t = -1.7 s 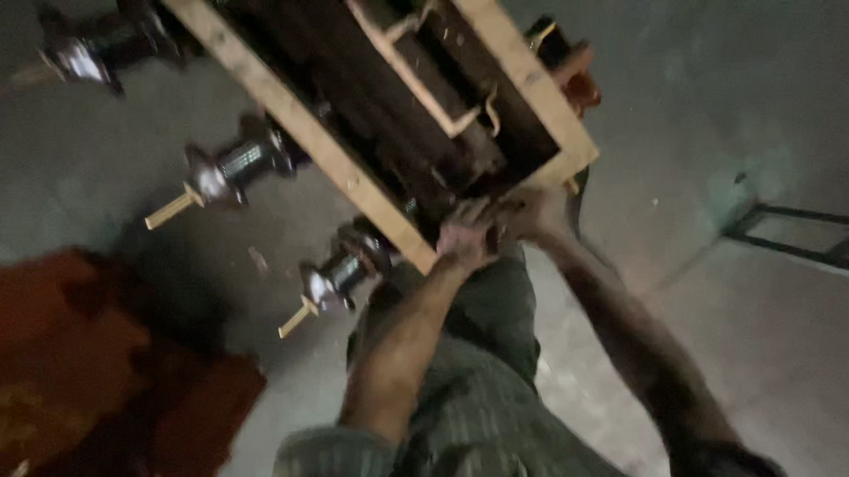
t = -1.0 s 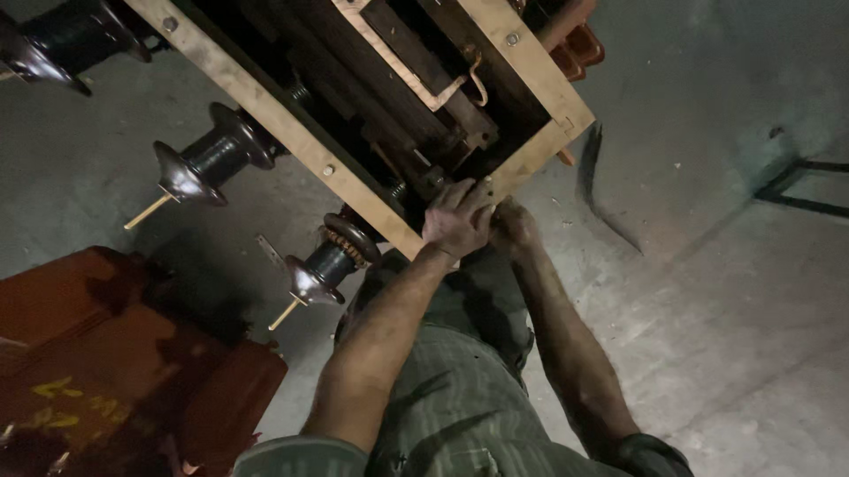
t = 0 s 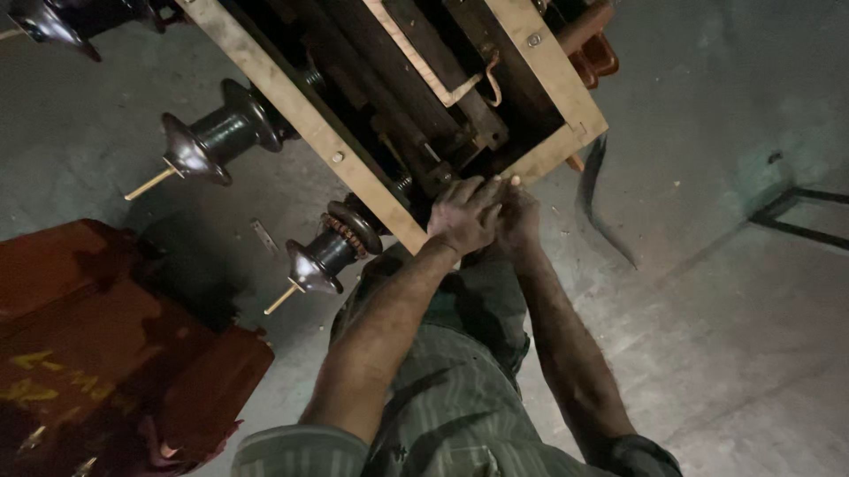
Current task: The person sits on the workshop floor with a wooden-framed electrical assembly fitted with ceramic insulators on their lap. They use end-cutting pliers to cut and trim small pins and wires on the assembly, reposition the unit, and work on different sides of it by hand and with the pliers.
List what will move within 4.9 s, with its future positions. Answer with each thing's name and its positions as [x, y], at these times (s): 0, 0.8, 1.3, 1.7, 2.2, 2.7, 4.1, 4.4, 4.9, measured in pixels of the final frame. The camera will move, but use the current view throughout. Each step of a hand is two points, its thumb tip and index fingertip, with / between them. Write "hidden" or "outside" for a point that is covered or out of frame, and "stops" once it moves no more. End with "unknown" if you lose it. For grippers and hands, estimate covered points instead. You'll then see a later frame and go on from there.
left hand: [496, 204]/[500, 176] [506, 185]/[491, 172] [503, 181]/[484, 175] [475, 186]/[453, 186] [495, 68]/[469, 55] [514, 51]/[477, 38] [522, 60]/[484, 53] [519, 55]/[482, 52] [525, 51]/[485, 53]
right hand: [515, 177]/[493, 185] [501, 175]/[494, 176] [492, 186]/[486, 183] [472, 180]/[471, 185] [570, 176]/[564, 185] [484, 16]/[482, 50] [506, 60]/[502, 47] [513, 0]/[505, 4] [497, 48]/[480, 57]

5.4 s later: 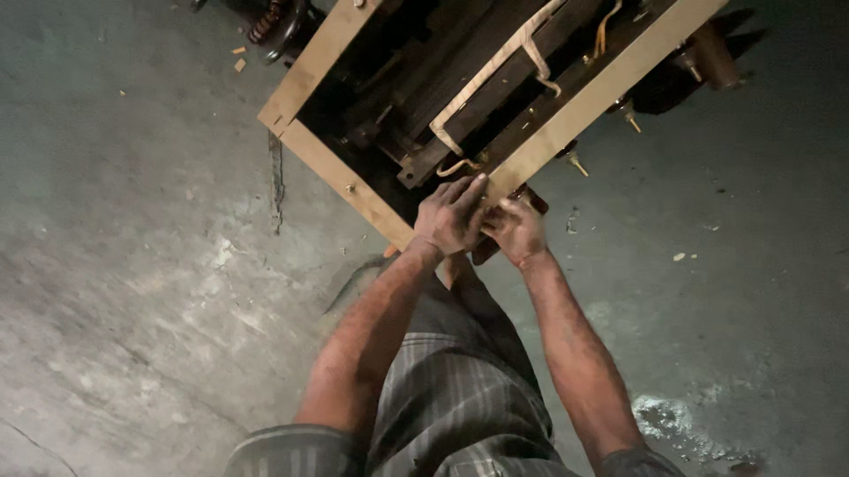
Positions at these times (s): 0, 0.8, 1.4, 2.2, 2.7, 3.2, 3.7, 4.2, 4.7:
steel bolt: [358, 3] [358, 3] [358, 3] [358, 3] [372, 4] [373, 8] [391, 2] outside [373, 3]
left hand: [482, 210]/[483, 176] [480, 199]/[483, 166] [485, 177]/[465, 161] [383, 9]/[390, 1] [406, 26]/[406, 36] [403, 30]/[404, 4] [420, 33]/[409, 25] outside [402, 20]/[410, 26]
right hand: [503, 193]/[491, 184] [497, 174]/[482, 173] [490, 161]/[479, 157] [401, 45]/[418, 17] [409, 25]/[418, 11] [410, 43]/[420, 20] [413, 48]/[417, 26] [399, 27]/[410, 1] [400, 29]/[414, 10]

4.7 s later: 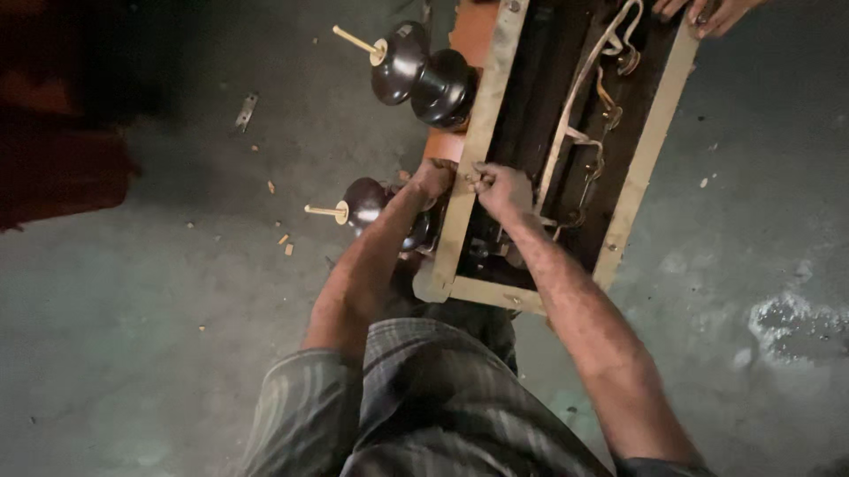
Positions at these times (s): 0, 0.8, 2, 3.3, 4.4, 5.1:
left hand: [466, 169]/[475, 170] [475, 176]/[477, 159] [482, 182]/[478, 185] [534, 16]/[529, 31] [537, 21]/[530, 20] [491, 40]/[497, 32]
right hand: [471, 176]/[472, 158] [474, 178]/[472, 161] [466, 186]/[477, 157] [513, 55]/[517, 29] [516, 47]/[515, 34] [510, 56]/[513, 35]

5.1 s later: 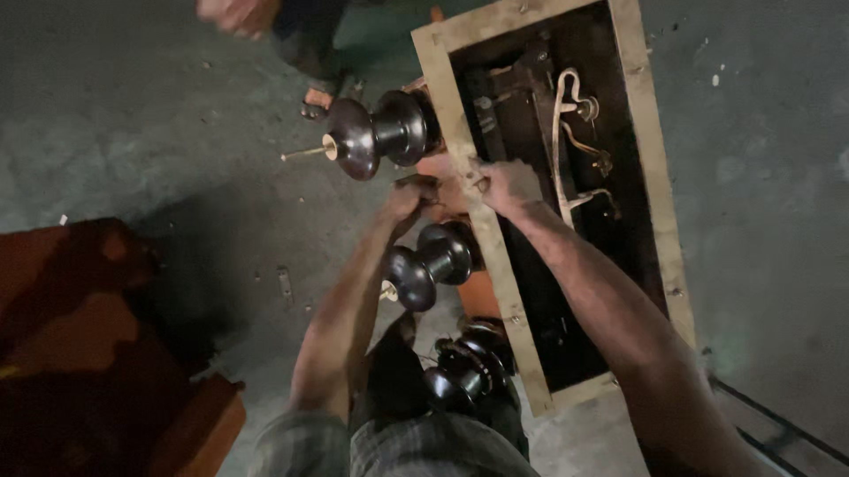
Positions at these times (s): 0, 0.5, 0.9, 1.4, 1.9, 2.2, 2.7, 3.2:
left hand: [454, 192]/[454, 180] [486, 193]/[485, 175] [458, 168]/[469, 144] [477, 170]/[481, 156] [483, 158]/[473, 137] [472, 158]/[463, 139] [475, 152]/[471, 167] [470, 168]/[464, 169]
right hand: [475, 180]/[466, 161] [477, 182]/[464, 160] [476, 183]/[464, 160] [476, 175]/[466, 158] [468, 175]/[473, 164] [466, 168]/[467, 153] [465, 152]/[476, 136] [450, 147]/[462, 141]

